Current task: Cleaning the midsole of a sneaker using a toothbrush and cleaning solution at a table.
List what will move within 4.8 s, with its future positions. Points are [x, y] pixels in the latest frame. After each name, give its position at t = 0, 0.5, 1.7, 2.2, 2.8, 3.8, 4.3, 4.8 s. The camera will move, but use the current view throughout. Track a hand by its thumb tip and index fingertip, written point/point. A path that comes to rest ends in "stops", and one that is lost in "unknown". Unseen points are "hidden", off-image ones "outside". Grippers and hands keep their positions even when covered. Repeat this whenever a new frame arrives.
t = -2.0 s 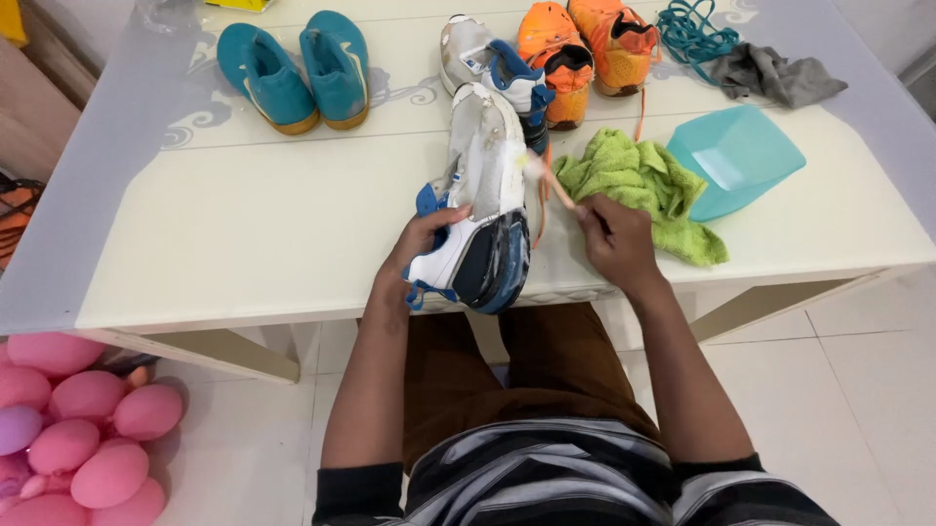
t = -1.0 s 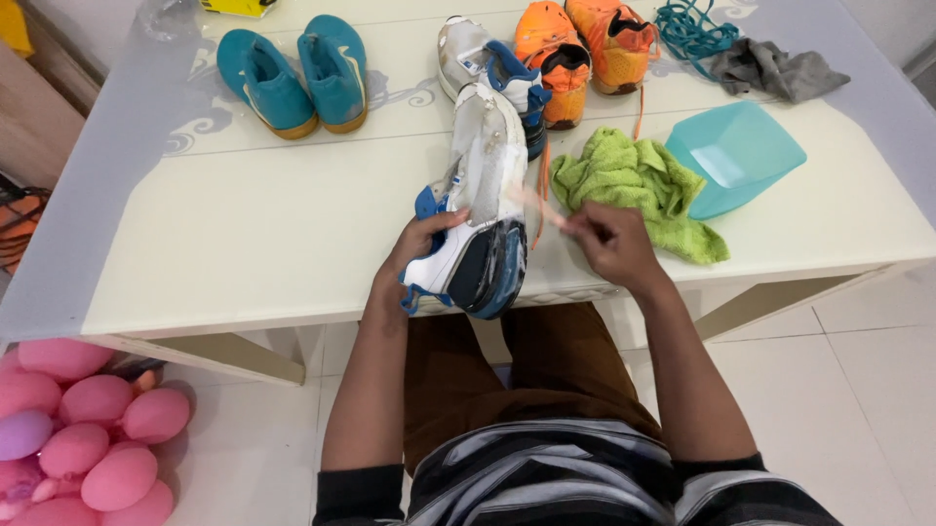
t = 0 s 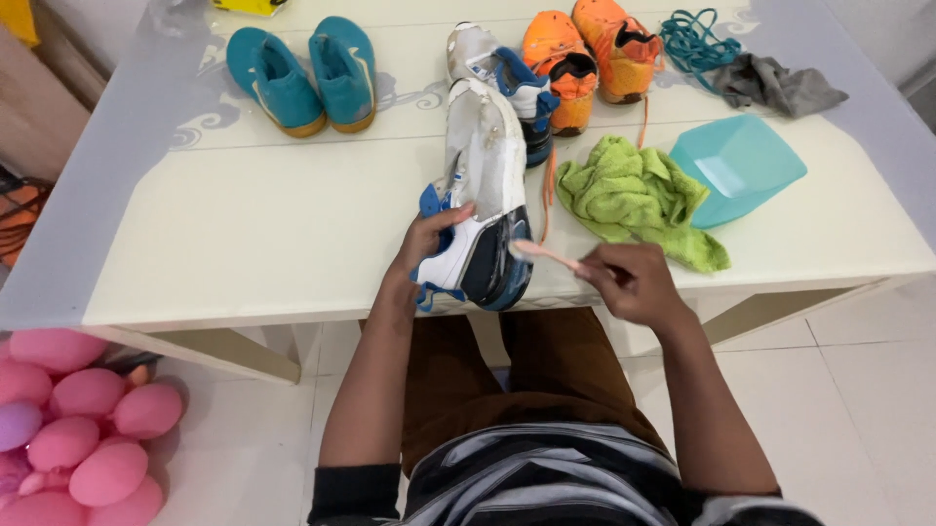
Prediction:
pink toothbrush: [567, 263] [561, 286] [510, 321] [484, 360] [504, 328] [527, 338] [514, 347] [517, 328]
left hand: [462, 215]/[469, 203] [458, 214]/[462, 196] [473, 208]/[477, 187] [474, 209]/[478, 185] [474, 209]/[477, 185] [475, 207]/[479, 183] [477, 210]/[484, 183] [479, 213]/[487, 189]
right hand: [574, 267]/[580, 274] [578, 287]/[582, 304] [504, 325]/[502, 345] [476, 366]/[477, 384] [500, 330]/[497, 346] [523, 338]/[520, 361] [508, 347]/[509, 369] [513, 326]/[508, 344]

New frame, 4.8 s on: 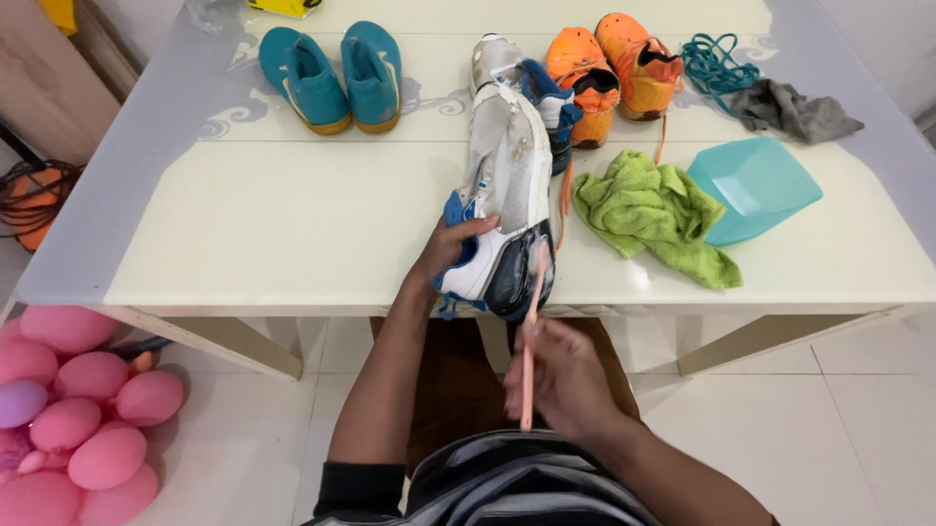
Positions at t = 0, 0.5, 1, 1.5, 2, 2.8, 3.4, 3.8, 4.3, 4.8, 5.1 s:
pink toothbrush: [529, 332] [521, 328] [508, 361] [561, 355] [548, 326] [567, 256] [568, 249] [596, 201] [590, 225] [590, 232] [579, 240]
left hand: [497, 219]/[506, 196] [482, 236]/[494, 221] [482, 232]/[491, 221] [492, 215]/[500, 198] [472, 232]/[479, 212] [478, 231]/[482, 210] [493, 232]/[498, 205] [493, 247]/[504, 220] [499, 248]/[513, 220] [471, 241]/[481, 221] [472, 242]/[482, 222]
right hand: [526, 330]/[520, 348] [519, 323]/[511, 341] [505, 360]/[498, 382] [557, 356]/[549, 375] [549, 327]/[539, 342] [573, 257]/[563, 271] [572, 256]/[559, 269] [600, 207]/[586, 210] [587, 230]/[579, 226] [588, 238]/[586, 237] [578, 246]/[577, 240]

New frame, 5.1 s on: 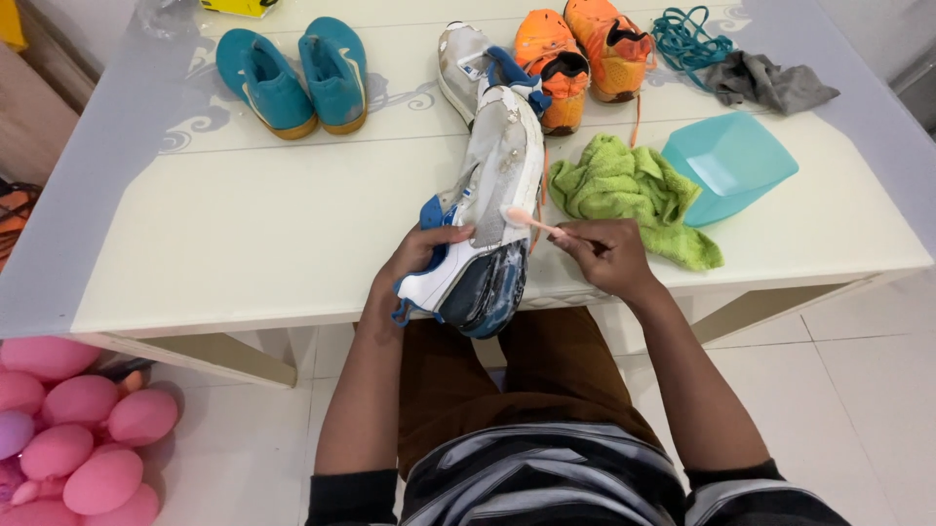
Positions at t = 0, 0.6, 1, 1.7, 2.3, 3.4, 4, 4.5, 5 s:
pink toothbrush: [556, 231] [558, 220] [557, 218] [571, 209] [567, 180] [571, 186] [553, 210] [546, 230] [553, 175]
left hand: [452, 239]/[461, 217] [463, 224]/[469, 198] [465, 223]/[470, 201] [473, 224]/[481, 197] [452, 234]/[457, 211] [467, 235]/[474, 207] [470, 223]/[475, 194] [461, 226]/[467, 201] [467, 227]/[475, 201]
right hand: [555, 236]/[554, 230] [559, 226]/[550, 227] [557, 224]/[556, 222] [583, 212]/[582, 215] [571, 189]/[558, 198] [572, 197]/[563, 199] [553, 216]/[562, 223] [544, 241]/[537, 255] [555, 188]/[547, 199]

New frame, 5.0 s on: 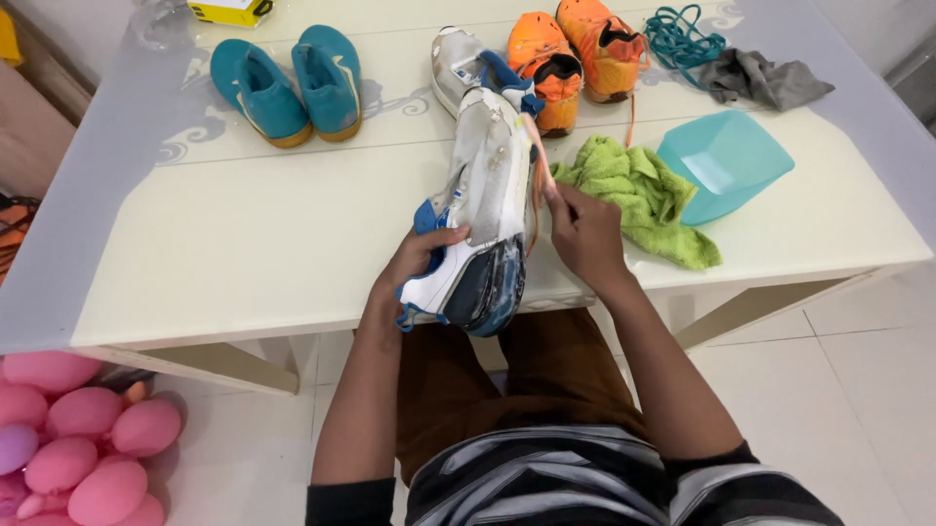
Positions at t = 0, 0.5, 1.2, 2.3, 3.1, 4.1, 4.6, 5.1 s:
pink toothbrush: [548, 178] [563, 205] [556, 215] [550, 249] [556, 275] [562, 216] [573, 193] [567, 254]
left hand: [463, 232]/[470, 206] [461, 234]/[469, 207] [460, 234]/[471, 206] [453, 232]/[460, 211] [462, 228]/[471, 203] [450, 238]/[461, 218] [461, 238]/[475, 215] [442, 238]/[453, 218]
right hand: [551, 192]/[543, 202] [563, 214]/[573, 234] [557, 226]/[554, 241] [547, 262]/[555, 279] [560, 287]/[557, 293] [560, 225]/[555, 218] [579, 201]/[564, 185] [581, 263]/[568, 273]

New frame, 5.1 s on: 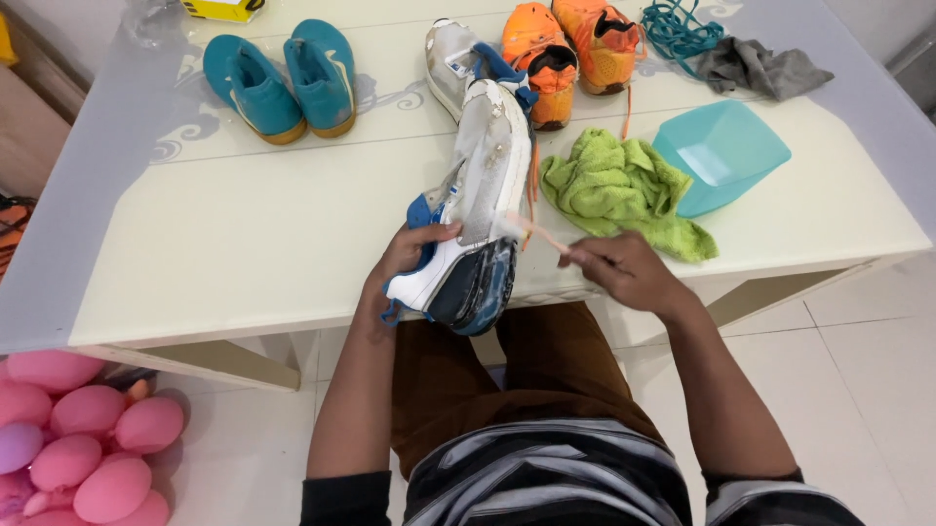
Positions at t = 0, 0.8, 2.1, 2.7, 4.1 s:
pink toothbrush: [560, 247] [560, 248] [703, 199] [751, 158] [767, 153]
left hand: [437, 232]/[448, 212] [457, 227]/[471, 201] [442, 247]/[451, 230] [452, 226]/[460, 214] [450, 228]/[458, 222]
right hand: [574, 256]/[561, 266] [574, 252]/[561, 269] [726, 221]/[712, 201] [801, 152]/[760, 156] [820, 143]/[827, 156]

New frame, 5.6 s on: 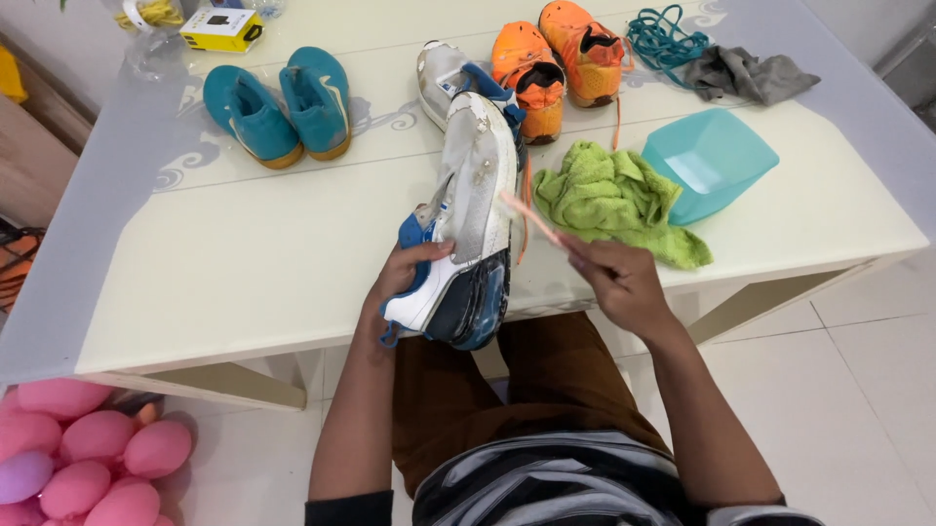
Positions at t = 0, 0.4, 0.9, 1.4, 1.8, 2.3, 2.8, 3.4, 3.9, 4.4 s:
pink toothbrush: [553, 237] [561, 228] [551, 231] [550, 231] [548, 246] [552, 233] [552, 245] [574, 213] [559, 221] [550, 231]
left hand: [451, 245]/[457, 205] [434, 254]/[443, 234] [434, 251]/[442, 233] [433, 250]/[441, 231] [436, 246]/[444, 228] [439, 244]/[446, 224] [438, 246]/[447, 226] [457, 254]/[472, 225] [457, 249]/[474, 221] [449, 252]/[462, 229]
right hand: [571, 257]/[560, 238] [573, 242]/[565, 224] [568, 243]/[555, 227] [567, 247]/[556, 235] [562, 260]/[551, 242] [565, 247]/[554, 230] [566, 258]/[556, 238] [582, 231]/[574, 209] [574, 234]/[567, 221] [565, 242]/[554, 228]

